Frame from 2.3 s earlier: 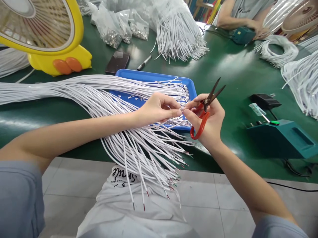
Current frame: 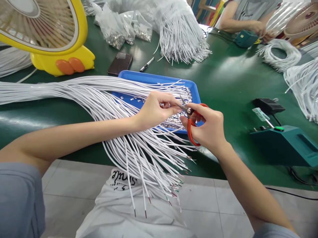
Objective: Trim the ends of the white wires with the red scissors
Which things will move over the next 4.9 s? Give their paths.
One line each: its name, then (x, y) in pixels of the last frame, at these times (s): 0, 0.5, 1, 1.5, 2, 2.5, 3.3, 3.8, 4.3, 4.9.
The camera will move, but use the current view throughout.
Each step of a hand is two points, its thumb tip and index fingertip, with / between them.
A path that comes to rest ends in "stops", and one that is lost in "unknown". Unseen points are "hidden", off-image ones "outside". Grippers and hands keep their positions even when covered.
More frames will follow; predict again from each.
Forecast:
red-handled scissors: (191, 115) (191, 116) (211, 108) (211, 114) (212, 113) (219, 110) (218, 115) (211, 103) stops
white wire: (178, 106) (178, 106) (181, 103) (186, 115) (185, 118) (185, 113) (183, 110) (197, 152) hidden hidden
left hand: (182, 109)/(185, 110) (182, 110)/(186, 111) (185, 110)/(183, 108) (187, 119)/(186, 126) (186, 121)/(182, 122) (186, 117)/(184, 124) (187, 112)/(183, 114) (196, 163)/(196, 168) (196, 177)/(188, 179) (151, 96)/(150, 100)
right hand: (181, 119)/(182, 107) (181, 119)/(181, 108) (192, 107)/(197, 100) (185, 117)/(198, 107) (187, 117)/(198, 108) (192, 114)/(204, 104) (191, 114)/(205, 108) (201, 102)/(207, 96) (202, 99)/(207, 96) (203, 99)/(208, 95)

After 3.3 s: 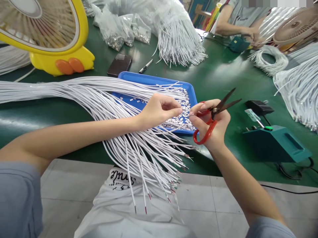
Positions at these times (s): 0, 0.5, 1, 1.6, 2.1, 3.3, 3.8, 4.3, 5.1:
red-handled scissors: (213, 114) (207, 103) (209, 103) (209, 102) (211, 102) (206, 112) (207, 110) (210, 114) (207, 112)
white wire: (181, 110) (194, 149) hidden hidden hidden hidden hidden hidden hidden
left hand: (185, 112)/(181, 114) (194, 159)/(194, 163) (193, 171)/(186, 174) (150, 96)/(149, 101) (157, 97)/(153, 98) (182, 116)/(182, 118) (179, 110)/(180, 116) (178, 109)/(179, 117) (181, 113)/(182, 117)
right hand: (188, 114)/(202, 108) (198, 103)/(203, 97) (199, 100)/(204, 97) (200, 99)/(205, 96) (201, 99)/(206, 96) (185, 112)/(195, 107) (188, 109)/(198, 106) (188, 112)/(200, 109) (186, 112)/(196, 107)

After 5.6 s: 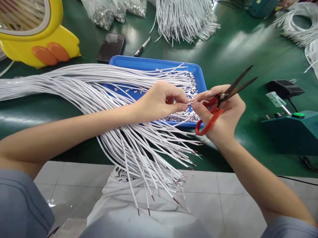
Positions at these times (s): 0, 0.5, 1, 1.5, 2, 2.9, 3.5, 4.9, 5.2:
red-handled scissors: (219, 102) (206, 103) (195, 109) (219, 99) (212, 106) (194, 109) (195, 111) (224, 108) (223, 107)
white wire: (189, 103) (184, 94) (184, 93) (187, 98) (188, 104) (183, 94) (184, 94) (191, 103) (191, 107)
left hand: (188, 108)/(187, 110) (182, 95)/(182, 106) (183, 93)/(181, 104) (186, 99)/(185, 104) (187, 106)/(184, 109) (182, 99)/(190, 104) (187, 101)/(189, 108) (191, 109)/(187, 113) (196, 114)/(189, 114)
right hand: (188, 105)/(205, 97) (187, 102)/(193, 92) (179, 110)/(181, 99) (193, 100)/(198, 92) (185, 107)/(198, 97) (181, 111)/(181, 105) (181, 111)/(179, 102) (194, 106)/(207, 91) (192, 106)/(204, 92)

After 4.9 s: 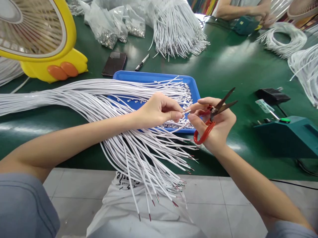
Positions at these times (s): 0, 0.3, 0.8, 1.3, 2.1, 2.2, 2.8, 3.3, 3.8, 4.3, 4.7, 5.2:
red-handled scissors: (211, 116) (210, 115) (207, 119) (210, 116) (204, 110) (204, 105) (212, 99) (219, 97) (221, 97) (222, 96) (224, 99) (234, 91)
white wire: (184, 112) (184, 115) (184, 119) (181, 113) (181, 123) (180, 126) (187, 142) hidden hidden hidden hidden hidden
white wire: hidden hidden hidden hidden hidden hidden hidden hidden hidden hidden (164, 99) (195, 74)
left hand: (184, 117)/(182, 121) (189, 122)/(183, 122) (185, 122)/(181, 127) (182, 118)/(177, 116) (182, 119)/(181, 125) (183, 122)/(183, 126) (184, 152)/(172, 151) (153, 103)/(148, 104) (135, 95)/(139, 96) (140, 96)/(137, 97) (167, 105)/(154, 108) (196, 81)/(190, 93)
right hand: (187, 114)/(196, 102) (186, 115)/(194, 103) (186, 118)/(195, 108) (189, 114)/(195, 103) (188, 109)/(193, 99) (191, 105)/(195, 96) (201, 96)/(206, 89) (214, 84)/(214, 79) (215, 85)/(213, 81) (216, 85)/(214, 83) (220, 84)/(218, 83) (207, 83)/(218, 75)

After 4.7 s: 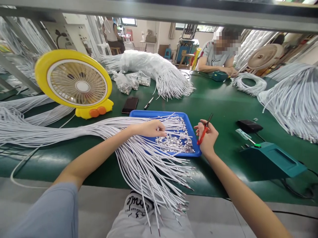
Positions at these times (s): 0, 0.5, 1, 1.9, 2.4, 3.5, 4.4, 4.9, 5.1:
red-handled scissors: (204, 131) (202, 129) (197, 110) (188, 111) (177, 114) (180, 110) (190, 114) stops
white wire: (165, 132) (177, 126) (167, 112) (167, 108) (162, 104) (154, 96) (169, 116) stops
left hand: (167, 136)/(158, 137) (177, 130)/(177, 133) (169, 115)/(168, 116) (165, 109)/(167, 115) (163, 106)/(166, 108) (157, 100)/(159, 103) (171, 117)/(170, 120) stops
right hand: (199, 122)/(199, 121) (187, 125)/(193, 120) (177, 108)/(185, 102) (172, 111)/(177, 102) (166, 117)/(170, 103) (169, 110)/(172, 103) (171, 114)/(179, 108) stops

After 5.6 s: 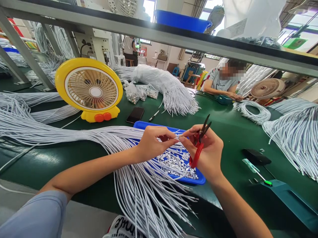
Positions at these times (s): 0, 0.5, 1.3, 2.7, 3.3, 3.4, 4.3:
red-handled scissors: (200, 141) (203, 142) (204, 141) (199, 142) (192, 156) (194, 153) (206, 147)
white wire: (178, 138) (179, 140) (180, 141) (178, 139) (185, 158) (188, 169) hidden
left hand: (180, 140)/(177, 141) (181, 143)/(181, 145) (178, 142)/(178, 149) (180, 140)/(176, 145) (184, 160)/(186, 164) (186, 172)/(187, 173) (152, 142)/(152, 143)
right hand: (178, 140)/(189, 133) (179, 142)/(190, 135) (179, 145)/(189, 133) (180, 140)/(188, 134) (185, 156)/(186, 150) (189, 153)/(188, 148) (200, 142)/(202, 139)

